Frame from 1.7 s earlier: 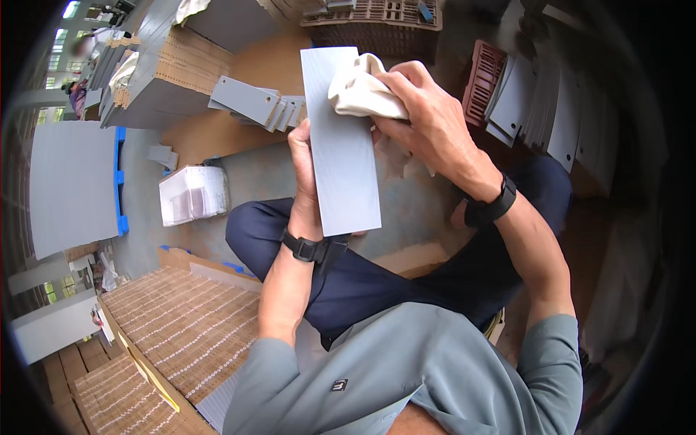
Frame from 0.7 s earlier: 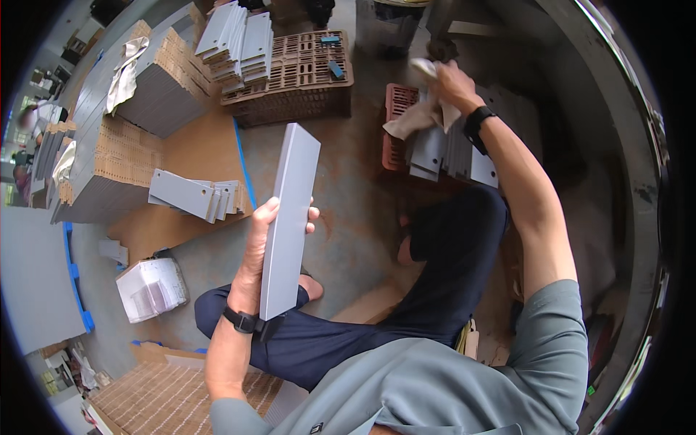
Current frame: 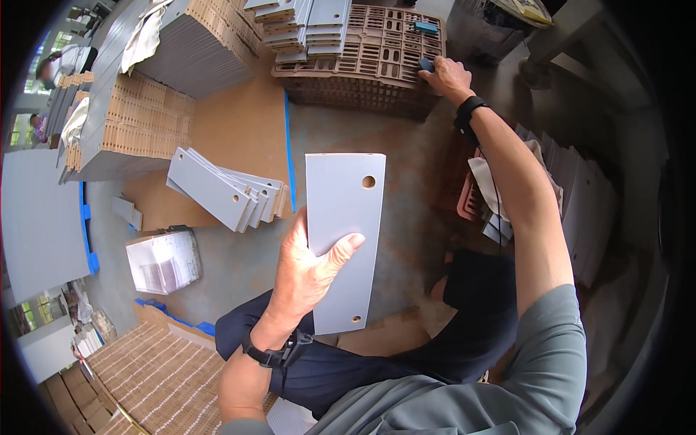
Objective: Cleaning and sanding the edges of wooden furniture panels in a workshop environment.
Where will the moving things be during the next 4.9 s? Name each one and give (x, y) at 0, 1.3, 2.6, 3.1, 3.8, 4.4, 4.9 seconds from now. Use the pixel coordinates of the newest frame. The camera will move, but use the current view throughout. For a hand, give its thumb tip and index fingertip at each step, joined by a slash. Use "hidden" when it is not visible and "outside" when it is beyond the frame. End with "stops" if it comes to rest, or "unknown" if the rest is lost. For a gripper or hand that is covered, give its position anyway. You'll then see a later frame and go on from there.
grey wooden panel with two holes: (344, 239) (377, 287) (379, 284) (377, 280) (352, 266) (308, 218) (236, 265)
blue sanding block: (426, 65) (593, 376) (578, 325) (551, 317) (519, 299) (505, 393) (402, 395)
left hand: (360, 236)/(339, 208) (378, 263)/(385, 231) (383, 261)/(388, 225) (377, 256)/(381, 224) (350, 231)/(357, 211) (263, 176)/(290, 161) (182, 220)/(242, 142)
right hand: (418, 74)/(436, 69) (494, 192)/(508, 160) (479, 186)/(493, 159) (459, 183)/(487, 152) (471, 146)/(478, 105) (475, 205)/(475, 170) (407, 358)/(406, 328)

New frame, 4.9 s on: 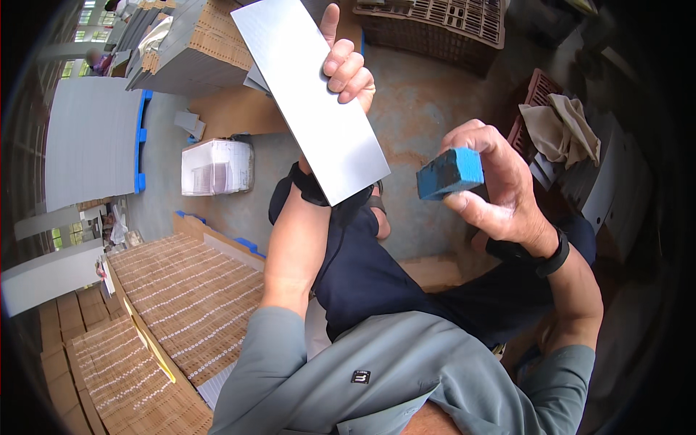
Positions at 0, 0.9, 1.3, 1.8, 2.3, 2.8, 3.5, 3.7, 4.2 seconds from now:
grey wooden panel with two holes: (309, 100) (372, 115) (434, 168) (438, 171) (434, 170) (434, 174) (430, 169) (430, 170) (422, 167)
blue sanding block: (449, 174) (530, 68) (531, 57) (518, 60) (514, 62) (499, 80) (495, 82) (487, 53) (470, 46)
left hand: (278, 52)/(338, 12) (381, 88)/(418, 116) (464, 154)/(473, 199) (470, 152)/(480, 198) (462, 150)/(480, 195) (460, 152)/(482, 196) (382, 152)/(481, 195) (384, 150)/(479, 193) (375, 152)/(474, 187)
right hand: (450, 204)/(452, 162) (519, 92)/(536, 48) (523, 79)/(531, 34) (508, 86)/(522, 41) (508, 88)/(517, 43) (509, 98)/(486, 57) (515, 97)/(498, 68) (507, 74)/(493, 45) (489, 64)/(477, 37)

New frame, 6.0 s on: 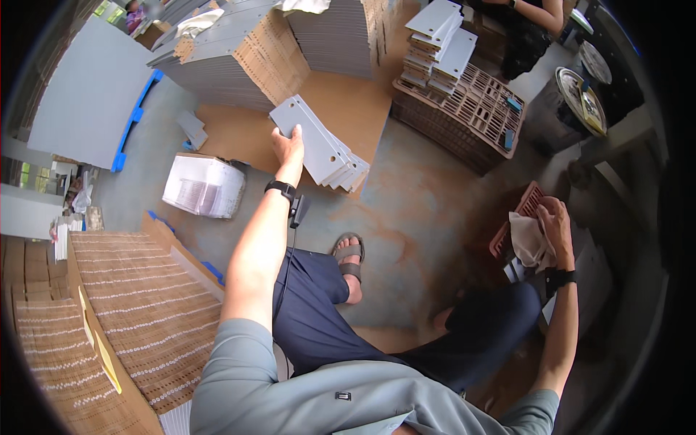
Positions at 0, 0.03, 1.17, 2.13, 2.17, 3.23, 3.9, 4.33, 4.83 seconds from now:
grey wooden panel with two holes: hidden hidden hidden (554, 260) (554, 260) (515, 246) (479, 245) (478, 203) (448, 198)
cream cleaning cloth: (531, 238) (531, 238) (513, 254) (503, 323) (504, 329) (521, 294) (546, 224) (459, 259) (450, 238)
left hand: (293, 126)/(272, 130) (298, 126)/(276, 129) (488, 242)/(485, 191) (526, 268)/(522, 251) (534, 272)/(526, 251) (492, 247)/(487, 241) (403, 255)/(407, 243) (423, 242)/(422, 234) (462, 237)/(427, 184)
right hand: (536, 206)/(540, 197) (541, 211)/(545, 202) (537, 249)/(543, 235) (509, 348)/(519, 318) (510, 353)/(520, 323) (524, 317)/(540, 298) (539, 217)/(538, 206) (463, 240)/(457, 233) (432, 261)/(438, 240)

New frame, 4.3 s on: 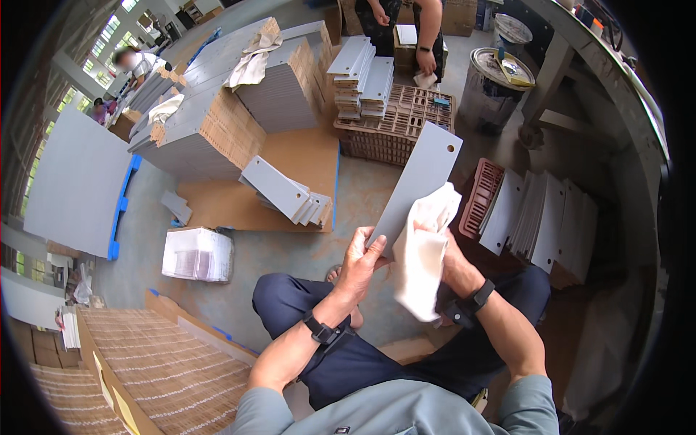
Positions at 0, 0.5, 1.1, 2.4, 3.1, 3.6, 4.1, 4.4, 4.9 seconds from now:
grey wooden panel with two holes: (414, 188) (386, 194) (359, 189) (384, 237) (389, 235) (360, 228) (379, 223) (402, 251) (384, 248)
cream cleaning cloth: (424, 245) (409, 230) (392, 240) (446, 181) (437, 162) (398, 325) (388, 249) (417, 177) (452, 177)
left hand: (383, 239)/(382, 235) (413, 221)/(373, 193) (372, 204)/(377, 204) (351, 209)/(400, 214) (355, 200)/(404, 209) (320, 199)/(368, 197) (348, 203)/(393, 208) (373, 218)/(417, 233) (360, 211)/(398, 219)
right hand: (417, 224)/(412, 223) (397, 253)/(398, 235) (385, 269)/(387, 234) (451, 174)/(453, 165) (443, 169)/(446, 145) (407, 318)/(397, 317) (415, 254)/(400, 237) (428, 192)/(426, 169) (455, 171)/(454, 164)

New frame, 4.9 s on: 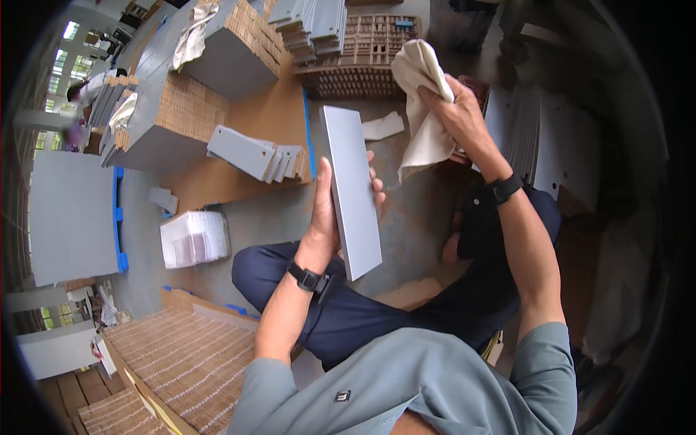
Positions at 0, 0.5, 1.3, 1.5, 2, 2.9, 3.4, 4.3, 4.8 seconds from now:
grey wooden panel with two holes: (352, 192) (358, 180) (371, 185) (373, 186) (374, 200) (348, 158) (286, 159) (237, 151) (237, 151)
grey wooden panel with two holes: (499, 120) (499, 120) (499, 120) (499, 120) (499, 120) (499, 120) (499, 120) (499, 120) (508, 132)
cream cleaning cloth: (422, 98) (418, 94) (377, 100) (379, 99) (349, 134) (368, 198) (404, 128) (397, 212) (435, 213)
left hand: (318, 157)/(368, 156) (339, 163)/(343, 157) (353, 166)/(358, 158) (353, 167)/(359, 158) (346, 162)/(352, 153) (328, 156)/(334, 149) (259, 147)/(269, 141) (284, 114)/(278, 111) (484, 163)/(464, 142)
right hand: (422, 91)/(421, 83) (418, 86)/(418, 74) (393, 109)/(382, 82) (394, 107)/(384, 82) (370, 145)/(355, 123) (400, 202)/(378, 190) (418, 126)/(409, 102) (402, 215)/(386, 196) (445, 216)/(433, 195)

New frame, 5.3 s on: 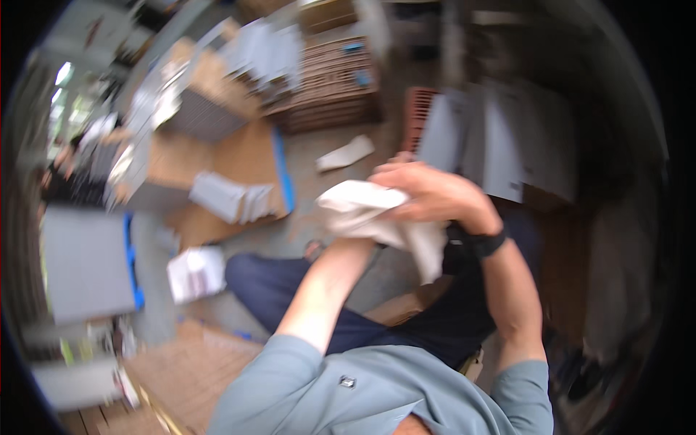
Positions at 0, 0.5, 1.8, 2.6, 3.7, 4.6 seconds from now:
grey wooden panel with two holes: (440, 133) (341, 204) (288, 301) (220, 254) (223, 281) (202, 281)
cream cleaning cloth: (370, 211) (344, 179) (322, 142) (343, 262) (310, 138) (326, 325)
left hand: (375, 169)/(362, 165) (364, 207)/(368, 190) (303, 252)/(351, 237) (224, 215)/(246, 195) (268, 236)/(315, 211) (231, 224)/(253, 196)
right hand: (384, 217)/(373, 197) (370, 185)/(352, 166) (312, 137)/(314, 130) (363, 266)/(349, 248) (311, 146)/(311, 130) (343, 317)/(321, 312)

